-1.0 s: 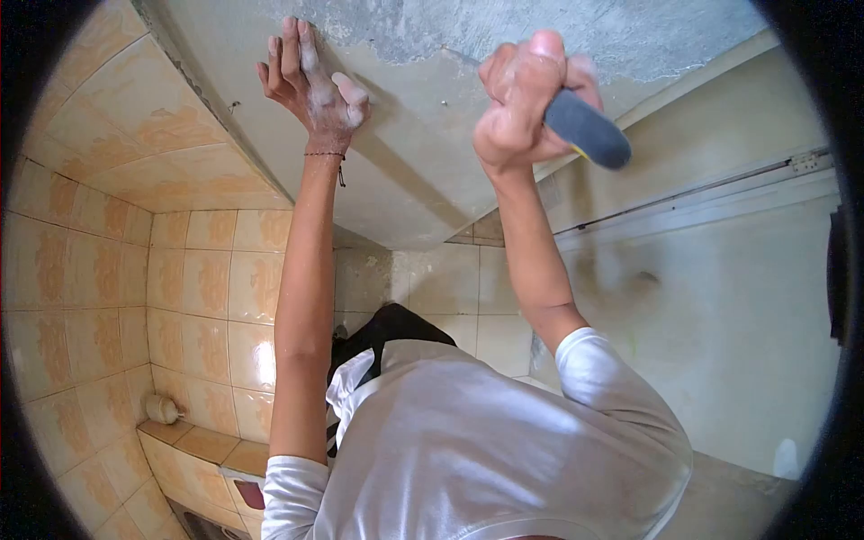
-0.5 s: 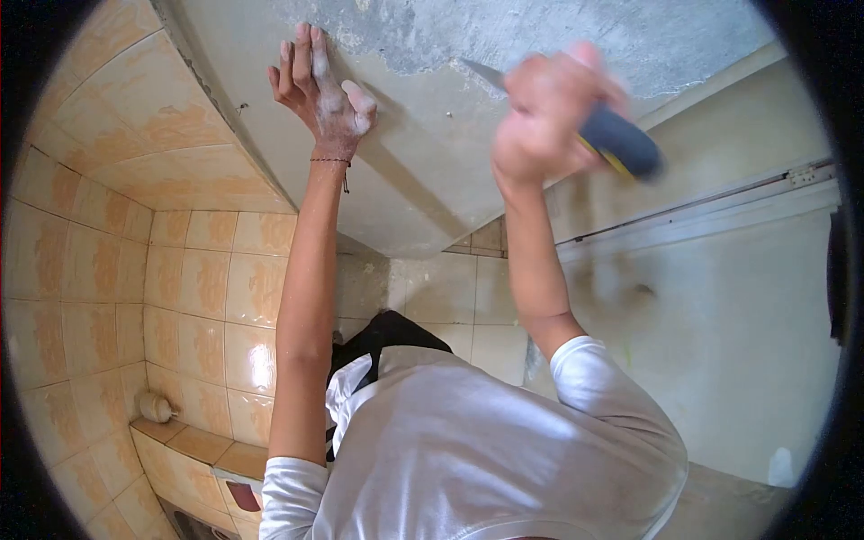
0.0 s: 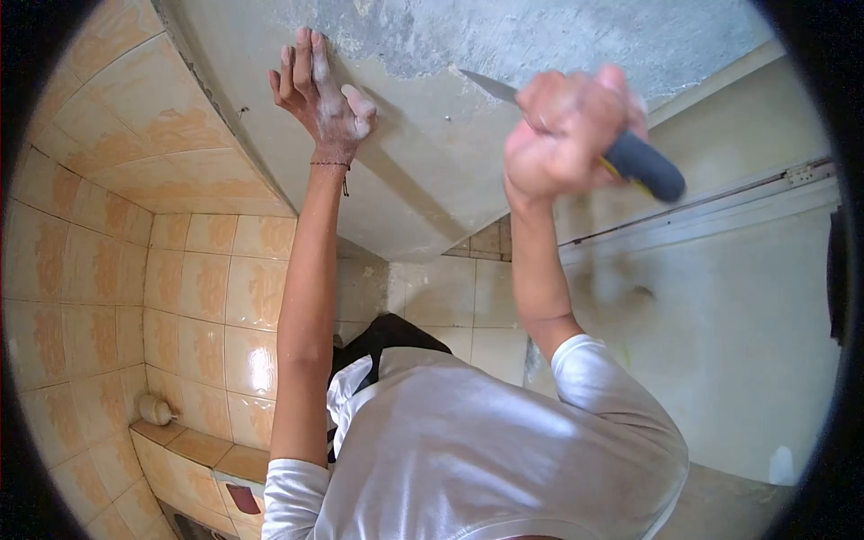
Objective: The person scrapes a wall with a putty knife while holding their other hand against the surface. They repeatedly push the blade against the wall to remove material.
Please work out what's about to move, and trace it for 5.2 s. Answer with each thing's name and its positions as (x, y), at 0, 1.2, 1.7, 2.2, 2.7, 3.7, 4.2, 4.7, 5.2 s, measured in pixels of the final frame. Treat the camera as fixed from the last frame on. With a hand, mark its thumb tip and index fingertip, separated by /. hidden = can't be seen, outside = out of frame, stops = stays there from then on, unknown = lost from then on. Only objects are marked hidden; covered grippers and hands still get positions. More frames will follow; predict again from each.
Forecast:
putty knife with gray and yellow handle: (578, 128) (589, 168) (544, 138) (487, 82) (448, 95) (456, 73) (442, 85) (470, 98) (432, 81)
left hand: (360, 81)/(317, 32) (361, 84)/(316, 34) (358, 83)/(316, 35) (358, 87)/(318, 35) (359, 87)/(321, 36) (333, 76)/(297, 22) stops
right hand: (597, 67)/(573, 116) (607, 122)/(588, 151) (545, 93)/(538, 117) (499, 7)/(487, 77) (416, 31)/(428, 78) outside/(456, 64) (468, 11)/(446, 62) (520, 33)/(497, 100) (481, 23)/(462, 83)

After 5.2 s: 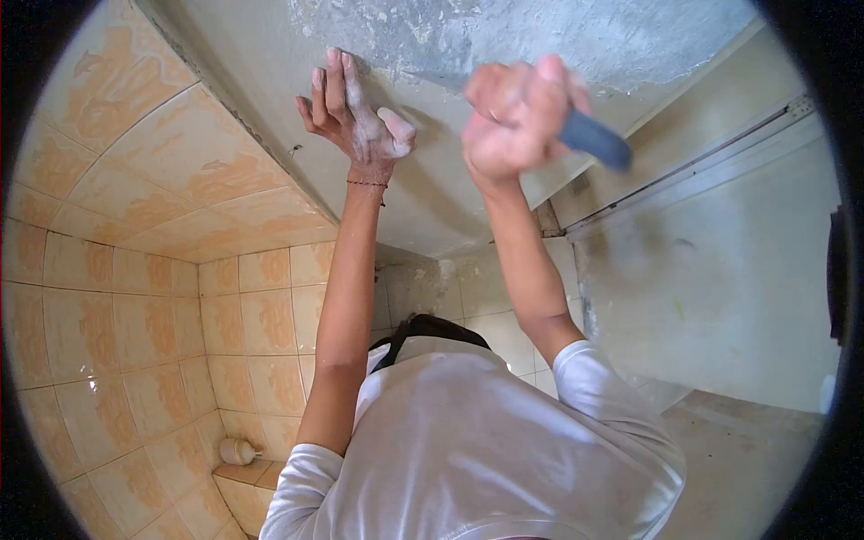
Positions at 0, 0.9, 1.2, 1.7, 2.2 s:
putty knife with gray and yellow handle: (527, 116) (530, 125) (520, 114) (477, 162) (505, 141)
left hand: (395, 104)/(346, 57) (395, 104)/(347, 57) (405, 112)/(345, 57) (393, 107)/(339, 59) (408, 114)/(353, 80)
right hand: (559, 69)/(545, 113) (551, 98)/(538, 108) (572, 146)/(565, 109) (481, 187)/(489, 163) (490, 139)/(497, 135)

